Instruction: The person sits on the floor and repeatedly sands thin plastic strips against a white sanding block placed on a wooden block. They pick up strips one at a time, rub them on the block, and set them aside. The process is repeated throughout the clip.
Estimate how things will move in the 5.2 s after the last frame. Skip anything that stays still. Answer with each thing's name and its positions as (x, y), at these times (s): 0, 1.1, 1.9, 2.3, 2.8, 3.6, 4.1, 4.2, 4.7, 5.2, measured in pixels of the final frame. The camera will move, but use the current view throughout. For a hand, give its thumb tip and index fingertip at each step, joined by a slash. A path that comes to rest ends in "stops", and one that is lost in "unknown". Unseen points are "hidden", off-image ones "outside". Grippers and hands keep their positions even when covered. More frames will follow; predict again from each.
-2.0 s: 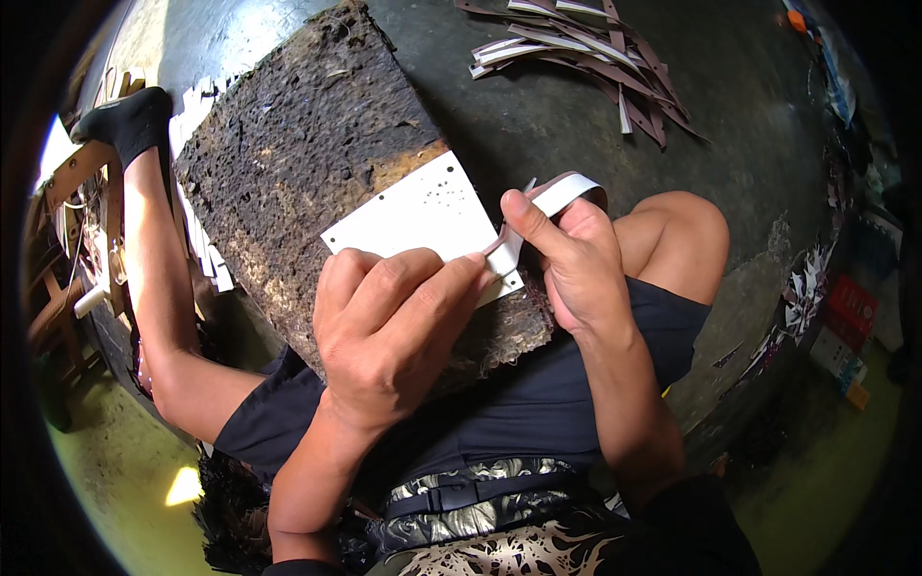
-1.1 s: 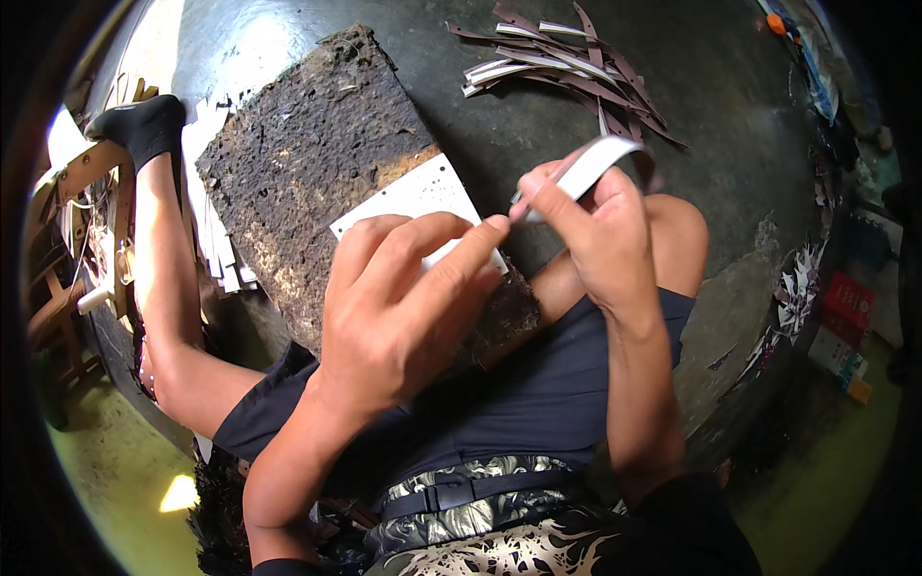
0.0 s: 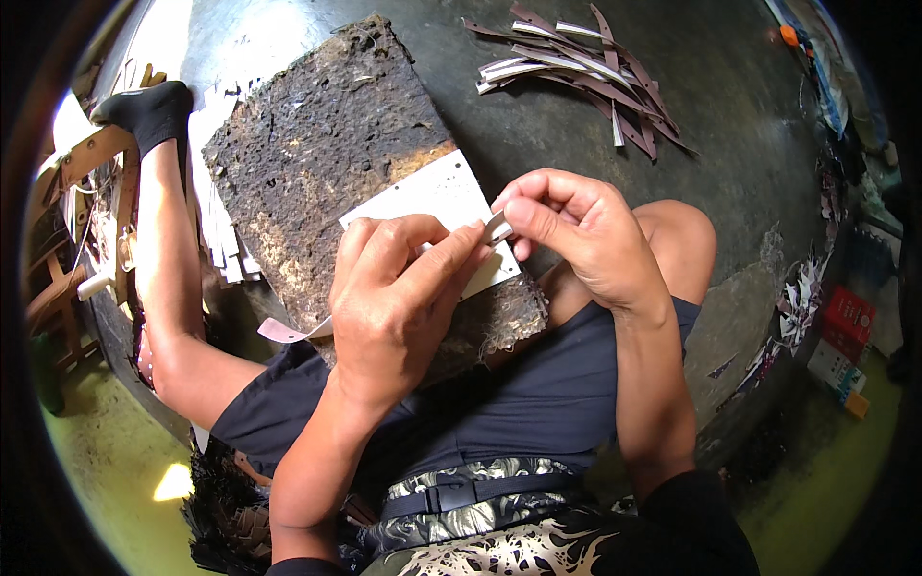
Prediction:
brown and white thin strip: (426, 251) (424, 260) (489, 238) (493, 238) (495, 236) (501, 232) (505, 226) (507, 224) (494, 232) (505, 220)
left hand: (468, 260)/(470, 230) (471, 263)/(473, 231) (468, 271)/(470, 238) (470, 273)/(472, 239) (468, 272)/(473, 237) (470, 272)/(472, 241) (470, 269)/(467, 242) (472, 268)/(469, 241) (454, 275)/(449, 250) (473, 262)/(473, 234)
right hand: (502, 204)/(491, 211) (488, 200)/(489, 208) (506, 184)/(508, 194) (506, 181)/(508, 189) (502, 175)/(508, 183) (510, 165)/(528, 173) (525, 151)/(542, 162) (534, 145)/(551, 163) (504, 204)/(552, 132) (507, 194)/(543, 146)

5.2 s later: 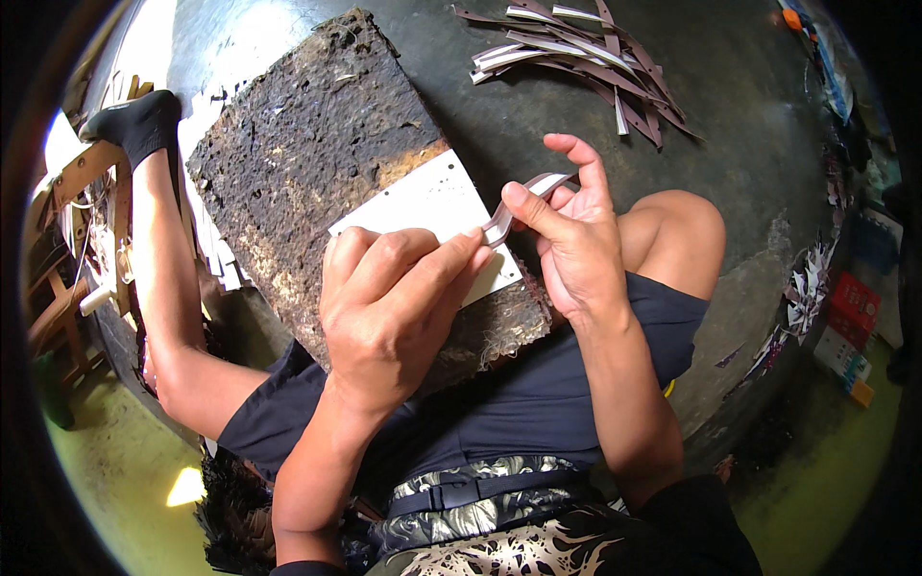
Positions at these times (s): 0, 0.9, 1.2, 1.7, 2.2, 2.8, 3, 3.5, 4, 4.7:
brown and white thin strip: (504, 219) (688, 97) hidden hidden hidden hidden hidden hidden hidden hidden
brown and white thin strip: hidden hidden (223, 153) (177, 167) (408, 279) (421, 258) (424, 256) (427, 258) (483, 243) (494, 234)
left hand: (472, 265)/(470, 237) (194, 192)/(196, 178) (219, 150)/(204, 145) (165, 198)/(166, 179) (463, 282)/(452, 230) (467, 258)/(472, 229) (470, 261)/(476, 229) (473, 264)/(476, 228) (469, 265)/(466, 236) (468, 269)/(468, 238)
right hand: (505, 191)/(543, 137) (698, 93)/(718, 84) (605, 97)/(643, 74) (562, 137)/(561, 103) (493, 241)/(490, 233) (488, 199)/(486, 206) (492, 199)/(489, 212) (489, 197)/(491, 209) (479, 190)/(481, 216) (500, 176)/(496, 197)

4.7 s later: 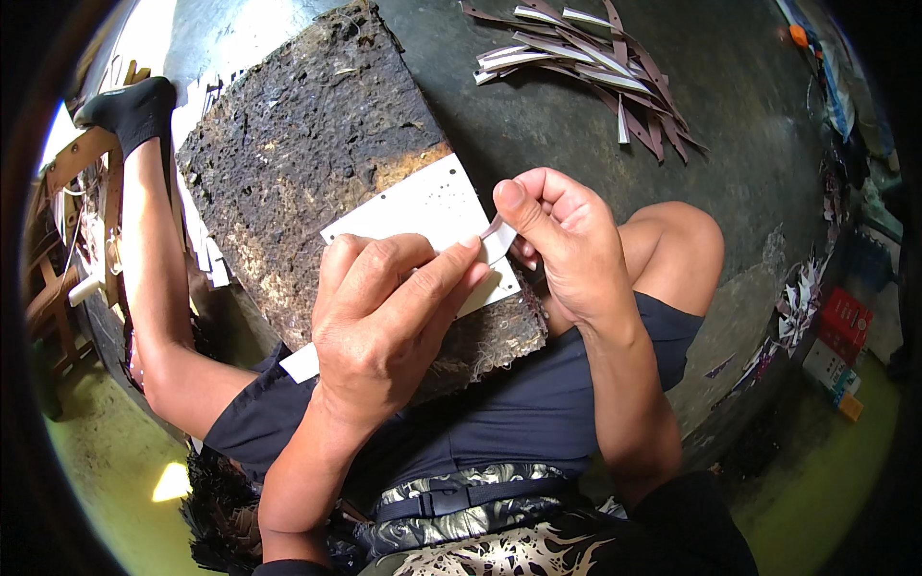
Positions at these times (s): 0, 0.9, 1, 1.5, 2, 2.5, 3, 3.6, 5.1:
brown and white thin strip: (493, 242) (501, 240) (501, 241) (503, 237) (504, 234) (509, 229) (497, 252) (509, 233) (453, 277)
left hand: (464, 277)/(467, 246) (466, 280)/(472, 250) (466, 280)/(472, 251) (468, 281)/(474, 252) (469, 282)/(476, 254) (471, 285)/(475, 257) (456, 290)/(455, 266) (465, 281)/(471, 254) (411, 321)/(410, 268)
right hand: (501, 182)/(496, 203) (507, 166)/(509, 187) (507, 162)/(509, 183) (510, 156)/(520, 183) (515, 149)/(534, 169) (538, 137)/(553, 155) (518, 216)/(574, 120) (511, 194)/(551, 148) (479, 248)/(486, 231)

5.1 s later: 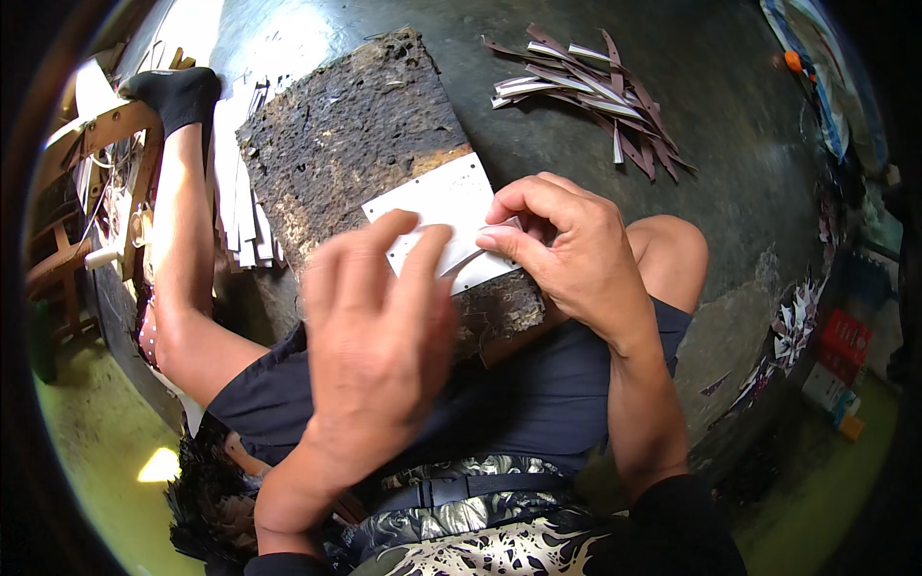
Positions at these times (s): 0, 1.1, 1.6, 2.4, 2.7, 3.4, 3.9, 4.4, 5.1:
brown and white thin strip: (468, 256) (440, 251) (443, 249) (496, 232) (498, 233) (502, 236) (504, 235) (506, 235) (511, 228)
left hand: (432, 285)/(439, 231) (475, 261)/(487, 230) (477, 257)/(486, 225) (474, 265)/(478, 232) (476, 264)/(481, 233) stops
right hand: (491, 233)/(497, 219) (497, 199)/(494, 210) (501, 192)/(496, 214) (509, 191)/(507, 202) (509, 187)/(511, 199) (512, 179)/(519, 190) (509, 177)/(518, 189) (512, 176)/(526, 190) (530, 167)/(547, 179)

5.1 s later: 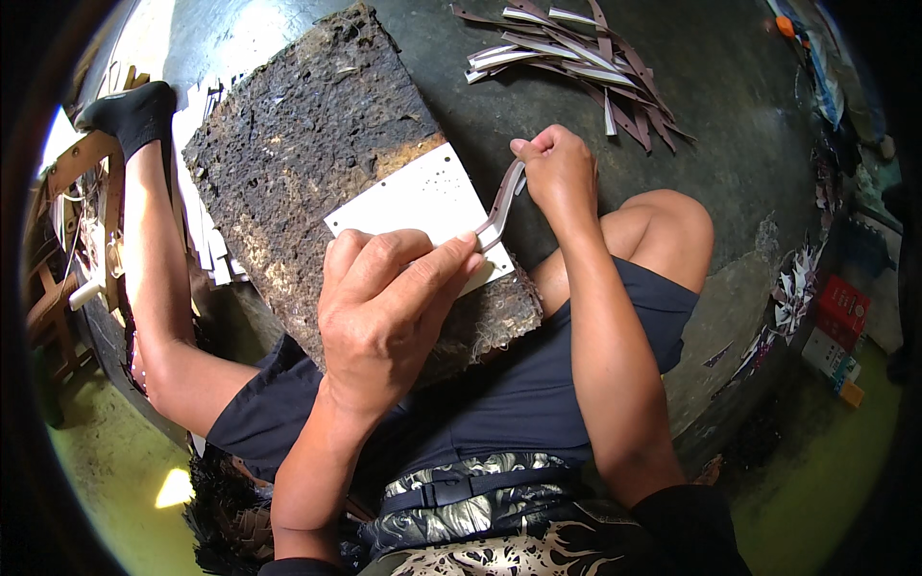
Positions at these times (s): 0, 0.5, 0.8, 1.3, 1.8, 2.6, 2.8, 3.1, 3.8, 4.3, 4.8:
brown and white thin strip: (497, 216) (512, 204) (504, 211) (501, 214) (602, 151) hidden hidden hidden hidden hidden hidden
brown and white thin strip: hidden hidden hidden hidden hidden (207, 159) (198, 129) (243, 202) (378, 289) (388, 285) (398, 275)
left hand: (464, 269)/(466, 240) (461, 267)/(460, 240) (461, 262)/(463, 235) (460, 265)/(465, 234) (315, 211)/(311, 195) (212, 136)/(202, 136) (197, 130)/(191, 128) (218, 234)/(219, 220) (466, 258)/(465, 222) stops
right hand: (514, 144)/(533, 156) (565, 128)/(560, 120) (495, 185)/(535, 122) (496, 184)/(527, 138) (622, 137)/(637, 124) (571, 102)/(591, 68) (565, 108)/(574, 80) (512, 165)/(504, 110) (484, 219)/(480, 203) (480, 196)/(478, 206) (483, 196)/(476, 207)

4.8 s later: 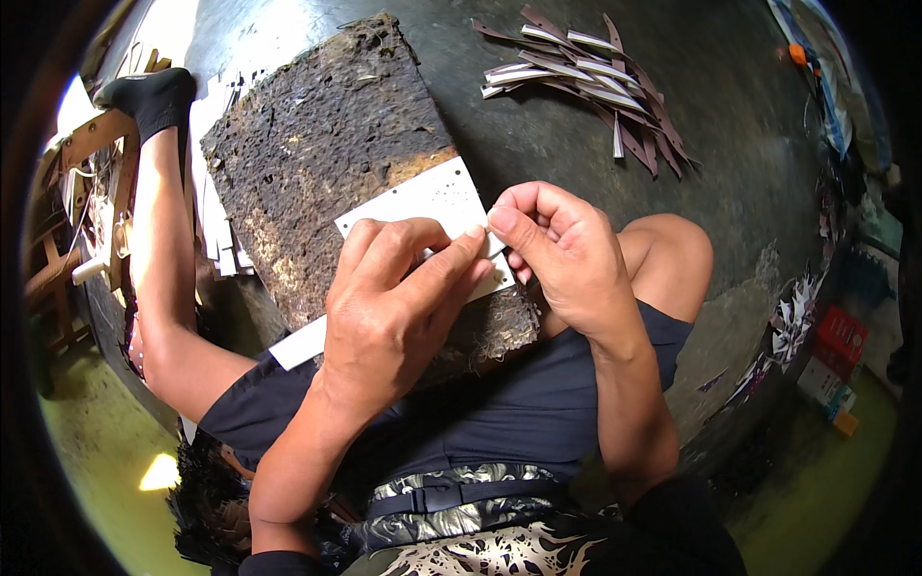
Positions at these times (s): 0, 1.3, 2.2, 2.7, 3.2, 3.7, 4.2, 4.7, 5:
brown and white thin strip: (403, 281) (490, 241) (496, 240) (498, 241) (502, 236) (508, 230) (496, 247) (508, 236) (510, 234)
right hand: (491, 210)/(483, 220) (501, 191)/(498, 204) (500, 181)/(504, 193) (506, 175)/(511, 189) (515, 168)/(525, 186) (532, 151)/(547, 161) (497, 222)/(552, 138) (507, 200)/(548, 157) (509, 197)/(547, 160)

